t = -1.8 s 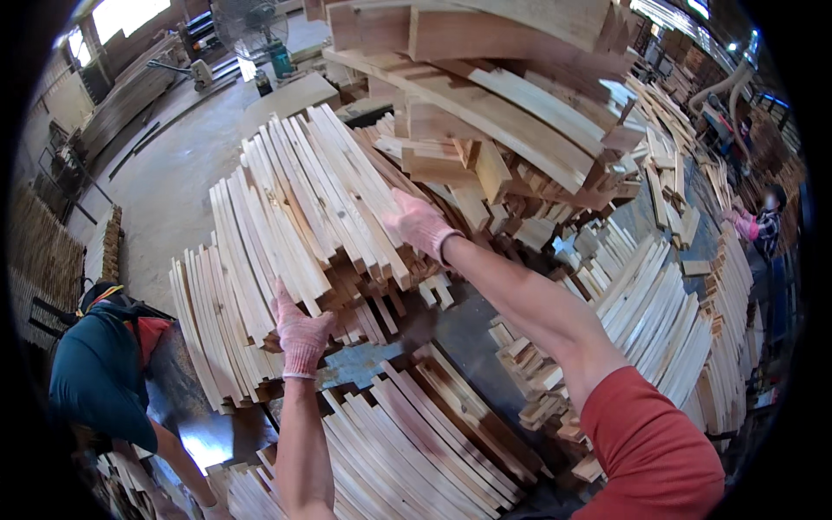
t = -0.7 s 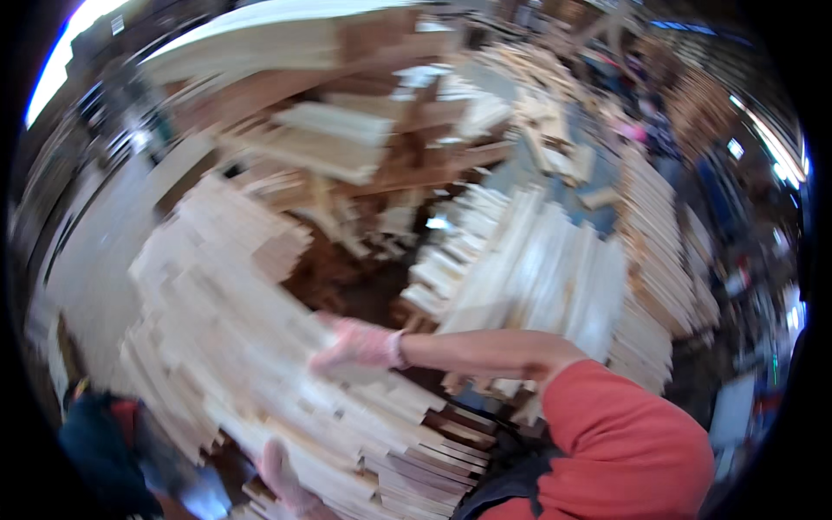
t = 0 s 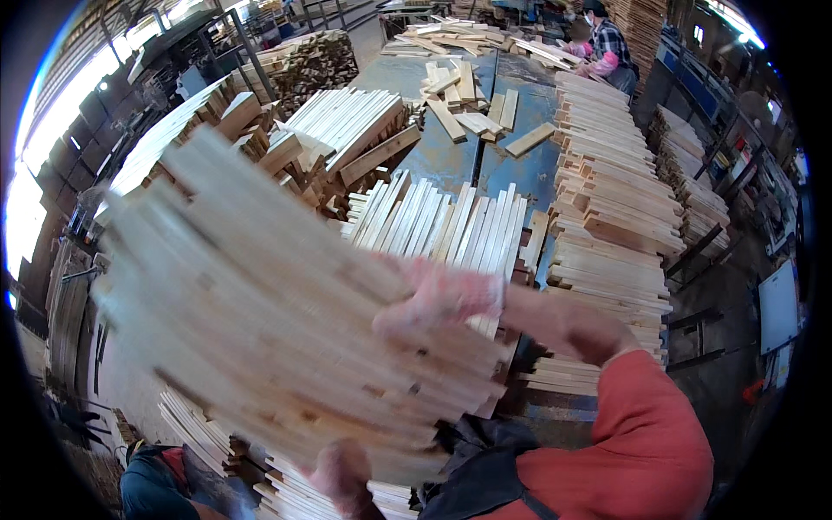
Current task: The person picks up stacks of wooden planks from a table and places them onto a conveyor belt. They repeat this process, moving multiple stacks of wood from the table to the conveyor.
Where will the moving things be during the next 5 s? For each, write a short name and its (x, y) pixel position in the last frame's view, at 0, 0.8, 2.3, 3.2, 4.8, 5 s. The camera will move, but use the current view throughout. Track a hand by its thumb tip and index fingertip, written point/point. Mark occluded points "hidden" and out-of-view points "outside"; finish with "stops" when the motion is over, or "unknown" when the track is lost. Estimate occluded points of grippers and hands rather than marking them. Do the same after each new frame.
bundle of pale wooden slats: (286, 312) (415, 247) stops
wide bundle of pale wooden slats: (330, 438) (330, 438) (361, 439) (354, 453) (396, 469) (397, 467)
left hand: (320, 453)/(307, 431) (448, 276)/(431, 307) outside outside/(439, 518) outside outside
right hand: (366, 329)/(343, 265) (440, 200)/(450, 193) (396, 388)/(403, 366) (363, 396)/(373, 375) (409, 403)/(435, 402) (414, 407)/(430, 407)

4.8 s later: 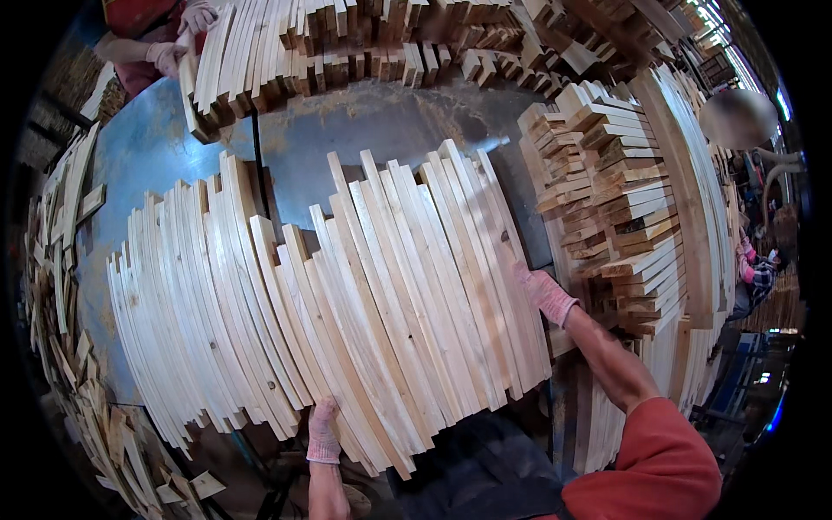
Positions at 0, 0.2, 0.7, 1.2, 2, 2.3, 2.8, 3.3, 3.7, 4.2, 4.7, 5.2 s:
wide bundle of pale wooden slats: (410, 305) (411, 304) (409, 337) (363, 408) outside outside outside outside stops
left hand: (329, 402)/(333, 402) (338, 402)/(342, 393) (353, 439)/(348, 413) outside/(342, 494) outside outside outside outside outside outside outside outside
right hand: (515, 265)/(516, 291) (511, 273)/(505, 289) (521, 304)/(501, 307) (526, 295)/(521, 301) outside outside outside outside outside outside outside outside

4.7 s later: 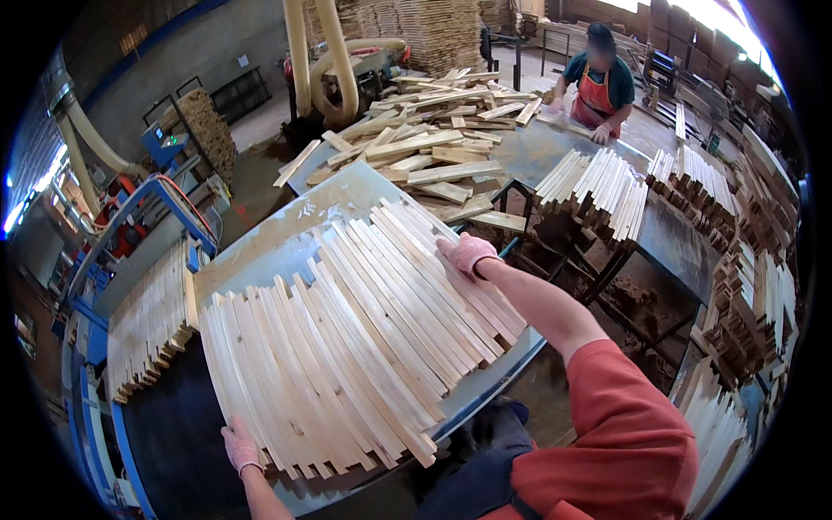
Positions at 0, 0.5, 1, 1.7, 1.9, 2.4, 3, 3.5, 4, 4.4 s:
wide bundle of pale wooden slats: (403, 305) (402, 308) (397, 311) (389, 314) stops
right hand: (440, 245)/(464, 245) (441, 242)/(462, 249) (445, 239)/(466, 246) (448, 230)/(471, 235) stops

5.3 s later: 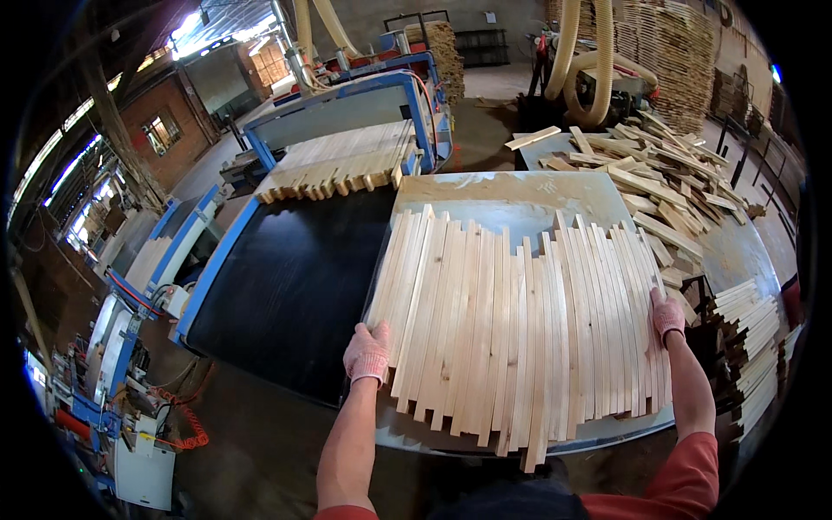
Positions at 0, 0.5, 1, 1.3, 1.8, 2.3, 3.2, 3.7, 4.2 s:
wide bundle of pale wooden slats: (588, 325) (585, 323) (576, 324) (574, 326) (556, 332) (510, 303) hidden hidden hidden
left hand: (385, 324)/(365, 334) (387, 333)/(357, 315) (394, 320)/(360, 304) (389, 326)/(355, 310) (384, 312)/(342, 307) (397, 263)/(372, 252) (676, 405)/(672, 403) (691, 427)/(691, 424) (708, 464)/(702, 458)
right hand: (658, 289)/(665, 305) (655, 289)/(658, 310) (649, 293)/(653, 311) (640, 291)/(646, 307) (622, 300)/(630, 314) (560, 295)/(575, 297) (666, 514)/(660, 519) unknown

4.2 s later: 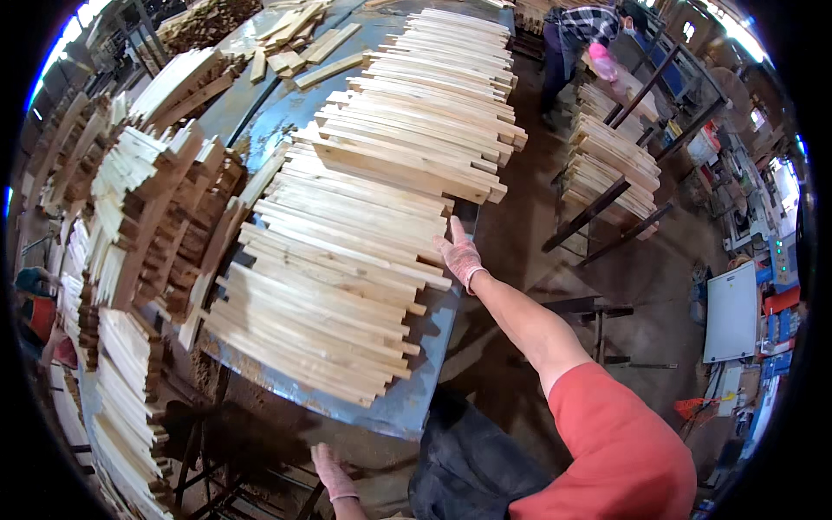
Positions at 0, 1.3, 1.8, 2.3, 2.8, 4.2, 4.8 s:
bundle of knotty wooden slats: (325, 305) (345, 340) (355, 400) (331, 512) outside outside hidden
left hand: (320, 447)/(319, 442) (299, 419)/(310, 410) (331, 480)/(333, 460) outside unknown
right hand: (435, 240)/(455, 219) (411, 272)/(411, 274) (407, 321)/(406, 333) (331, 398)/(338, 397) outside unknown

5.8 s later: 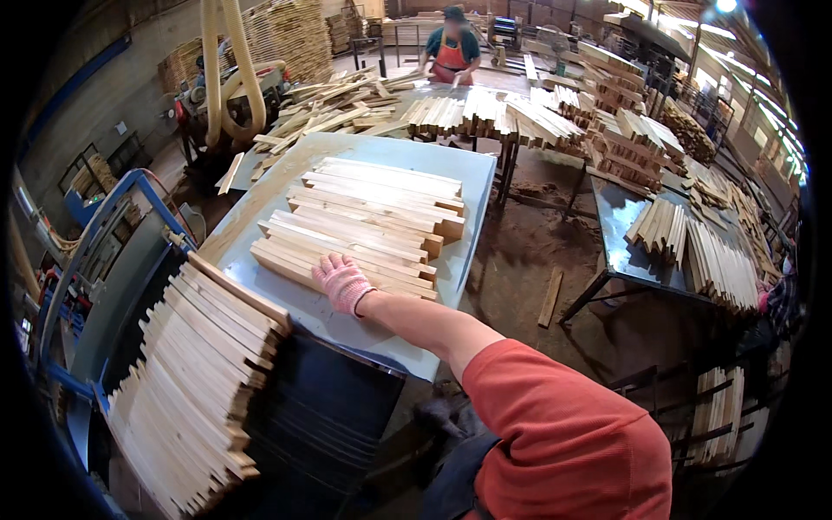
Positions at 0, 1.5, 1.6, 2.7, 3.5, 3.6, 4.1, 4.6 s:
single wooden plank: (239, 289) (224, 275) (221, 271) (642, 227) stops
right hand: (329, 288)/(319, 267) (545, 365)/(541, 365) (545, 366)/(541, 366) (552, 347)/(552, 351) (574, 343)/(572, 345) (575, 334)/(572, 338) (575, 237)/(574, 239) (588, 192)/(590, 201)

